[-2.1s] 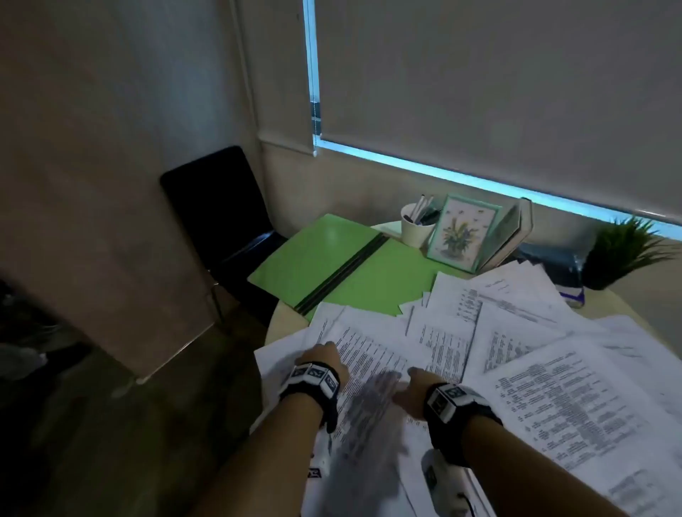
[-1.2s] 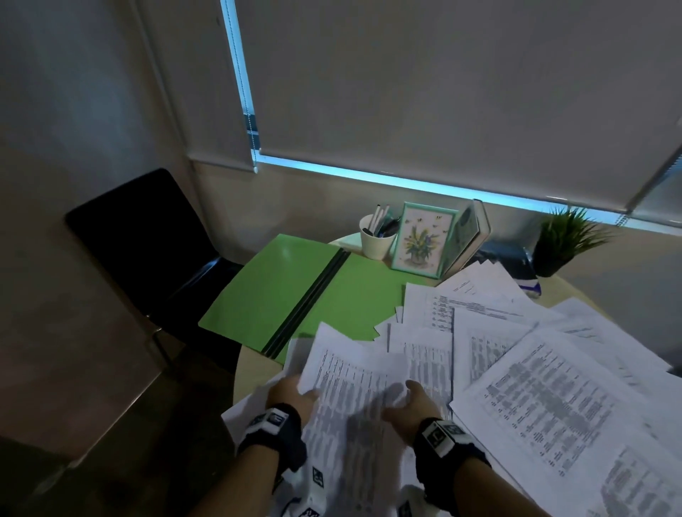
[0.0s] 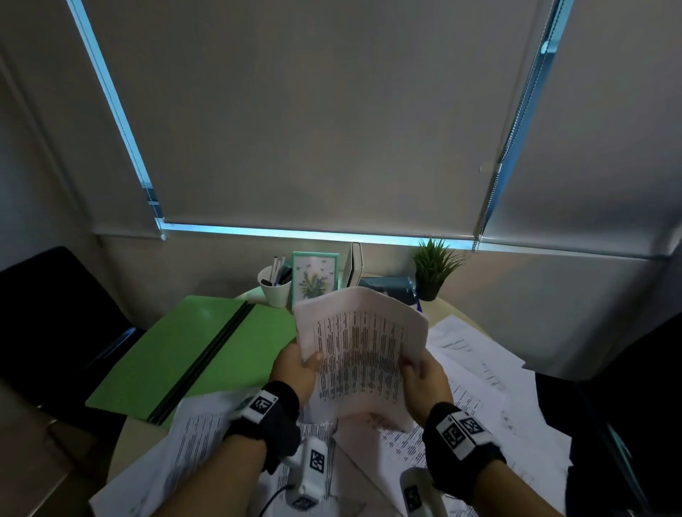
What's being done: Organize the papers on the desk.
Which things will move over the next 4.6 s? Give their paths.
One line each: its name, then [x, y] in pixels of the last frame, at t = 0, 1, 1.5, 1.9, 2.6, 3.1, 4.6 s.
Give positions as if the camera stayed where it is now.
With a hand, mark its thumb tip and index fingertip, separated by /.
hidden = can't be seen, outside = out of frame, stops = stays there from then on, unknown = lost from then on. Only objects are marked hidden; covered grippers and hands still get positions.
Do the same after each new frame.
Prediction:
stack of printed papers: [360, 357] [305, 363] [253, 368] [205, 482] [208, 494] [203, 475] [187, 499]
left hand: [319, 351]/[320, 347] [257, 359]/[265, 359] [204, 357]/[196, 341] [159, 447]/[164, 434] [177, 475]/[180, 450] [162, 466]/[158, 454] outside
right hand: [406, 359]/[396, 349] [349, 349]/[344, 341] [292, 340]/[293, 331] [254, 423]/[258, 424] [243, 470]/[261, 452] [254, 448]/[262, 445] [208, 505]/[247, 448]

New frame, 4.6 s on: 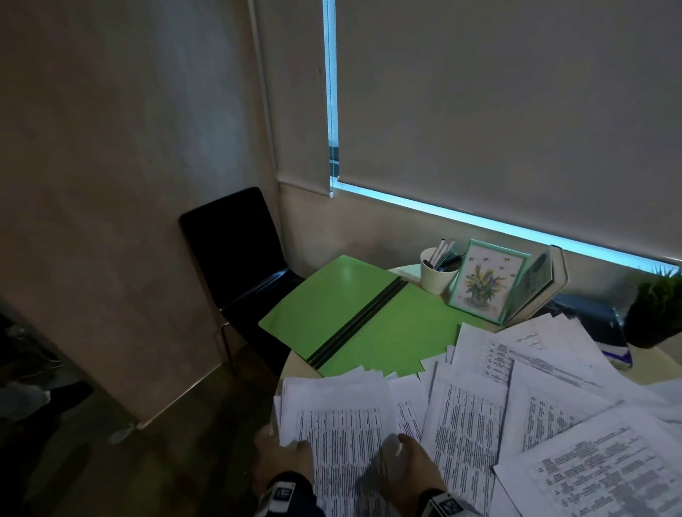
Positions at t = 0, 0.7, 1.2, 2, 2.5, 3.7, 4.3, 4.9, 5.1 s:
stack of printed papers: [341, 453] [346, 436] [332, 401] [323, 346] [312, 364] [303, 414] [296, 330] [293, 361] [298, 403]
left hand: [302, 449]/[270, 432] [322, 382]/[320, 387] [310, 353]/[312, 355] [325, 304]/[321, 291] [319, 343]/[311, 335] [288, 381]/[278, 376] [300, 331]/[291, 318] [285, 348]/[281, 336] [283, 393]/[279, 386]
right hand: [363, 472]/[396, 430] [400, 427]/[424, 420] [386, 402]/[415, 395] [404, 337]/[413, 331] [385, 348]/[401, 342] [356, 404]/[369, 402] [379, 339]/[387, 330] [362, 360]/[375, 353] [364, 394]/[373, 382]

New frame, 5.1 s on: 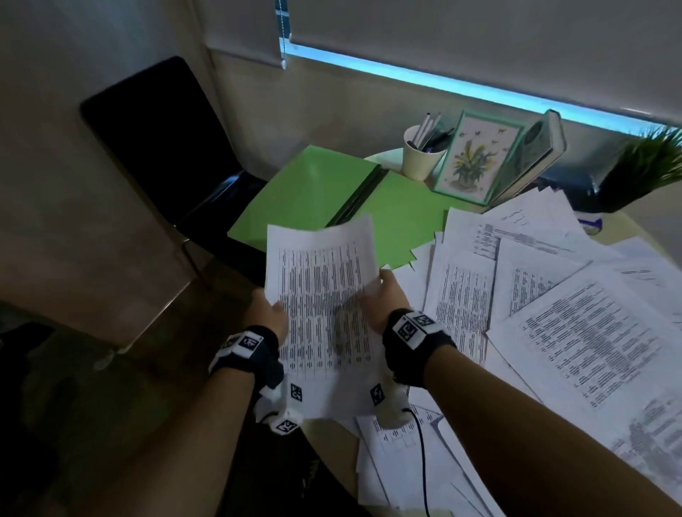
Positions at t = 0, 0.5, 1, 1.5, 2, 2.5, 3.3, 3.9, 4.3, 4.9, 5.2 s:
stack of printed papers: [324, 314] [310, 343] [302, 356] [305, 353] [303, 341] [336, 345] stops
bundle of printed sheets: [400, 421] [400, 421] [400, 421] [394, 361] [414, 335] [447, 287] [438, 164] [470, 252] [455, 362] [462, 375] [461, 377]
left hand: [277, 302]/[269, 295] [260, 327]/[253, 324] [253, 342]/[243, 340] [253, 345]/[243, 343] [264, 331]/[253, 325] [331, 272]/[319, 277] [392, 174]/[354, 193] [419, 234]/[368, 236] [424, 333]/[396, 319] [390, 323]/[389, 298] [387, 322]/[386, 297]
right hand: [365, 291]/[371, 277] [386, 319]/[368, 309] [391, 323]/[360, 274] [395, 322]/[379, 284] [440, 267]/[428, 243] [468, 207]/[458, 178] [501, 193]/[560, 165] [541, 217]/[527, 236] [512, 360]/[518, 361] [549, 343]/[546, 337] [553, 338]/[542, 336]

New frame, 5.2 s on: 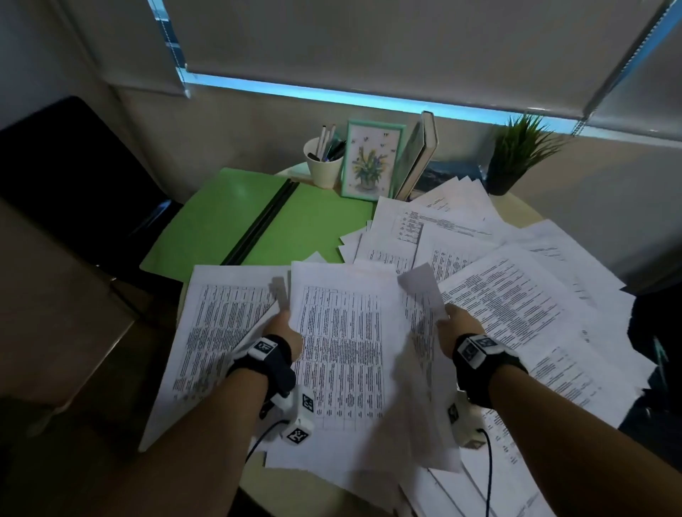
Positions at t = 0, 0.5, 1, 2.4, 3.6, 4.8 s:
bundle of printed sheets: [357, 368] [367, 383] [366, 359] [376, 216] [366, 218] [246, 348]
left hand: [293, 327]/[294, 304] [321, 335]/[322, 330] [316, 312]/[315, 312] [328, 200]/[319, 195] [318, 202]/[310, 191] [200, 321]/[203, 311]
right hand: [444, 316]/[439, 316] [422, 321]/[420, 324] [437, 274]/[413, 293] [406, 228]/[430, 220] [412, 223]/[420, 217] [274, 321]/[284, 321]

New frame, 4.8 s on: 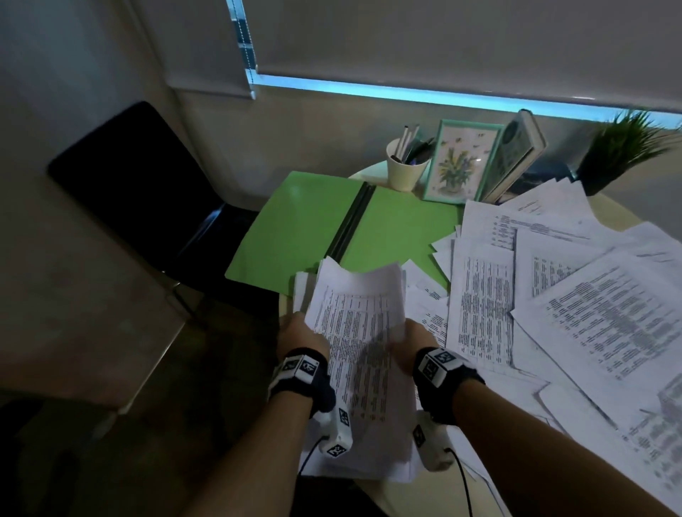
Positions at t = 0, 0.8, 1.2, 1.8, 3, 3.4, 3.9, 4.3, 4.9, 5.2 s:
stack of printed papers: [311, 368] [325, 295] [333, 290] [321, 288] [357, 242] [335, 372] [359, 416] [386, 408] stops
loose bunch of printed sheets: [428, 320] [422, 344] [435, 335] [438, 328] [449, 329] [449, 329] [449, 329] [445, 354] [450, 349] [453, 356]
left hand: [311, 335]/[309, 323] [295, 248]/[289, 249] [297, 247]/[295, 248] [286, 242]/[283, 239] [301, 226]/[274, 209] [281, 342]/[256, 334] [298, 382]/[281, 374] [360, 338]/[339, 309] [388, 352]/[361, 321] [386, 354]/[359, 322]
right hand: [388, 335]/[393, 334] [402, 374]/[408, 326] [387, 379]/[391, 319] [378, 338]/[392, 288] [388, 231]/[404, 213] [363, 307]/[366, 297] [396, 339]/[392, 324] [432, 322]/[404, 282] [429, 329]/[392, 285] [426, 322]/[412, 295]

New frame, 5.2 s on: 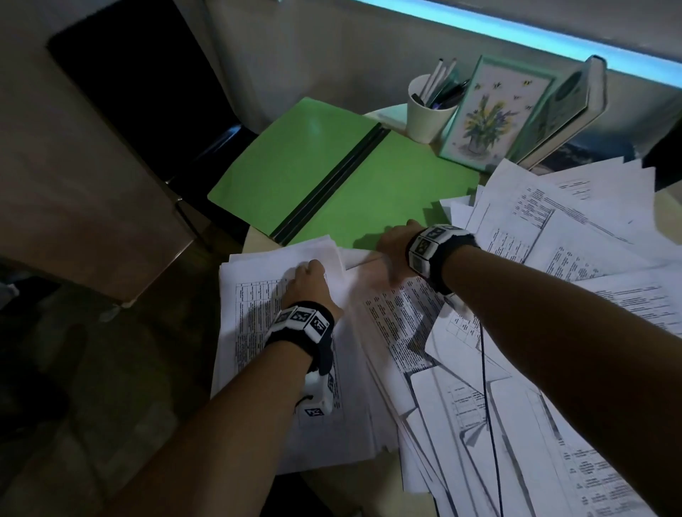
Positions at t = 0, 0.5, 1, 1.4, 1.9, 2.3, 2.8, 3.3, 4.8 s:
loose bunch of printed sheets: [400, 330] [411, 306] [402, 259] [416, 155] [574, 172] [531, 347] [473, 365] [450, 383] [531, 271]
left hand: [339, 312]/[320, 273] [346, 311]/[322, 275] [352, 274]/[316, 228] [354, 119]/[352, 117] [495, 103]/[485, 66] [484, 257]/[461, 234] [428, 288]/[388, 261] [402, 302]/[373, 281] [456, 221]/[450, 212]
right hand: [390, 290]/[386, 258] [417, 247]/[426, 226] [414, 180]/[419, 156] [458, 65]/[476, 34] [661, 16]/outside [640, 219]/[674, 187] [556, 358]/[610, 352] [541, 383]/[537, 383] [629, 226]/[603, 228]

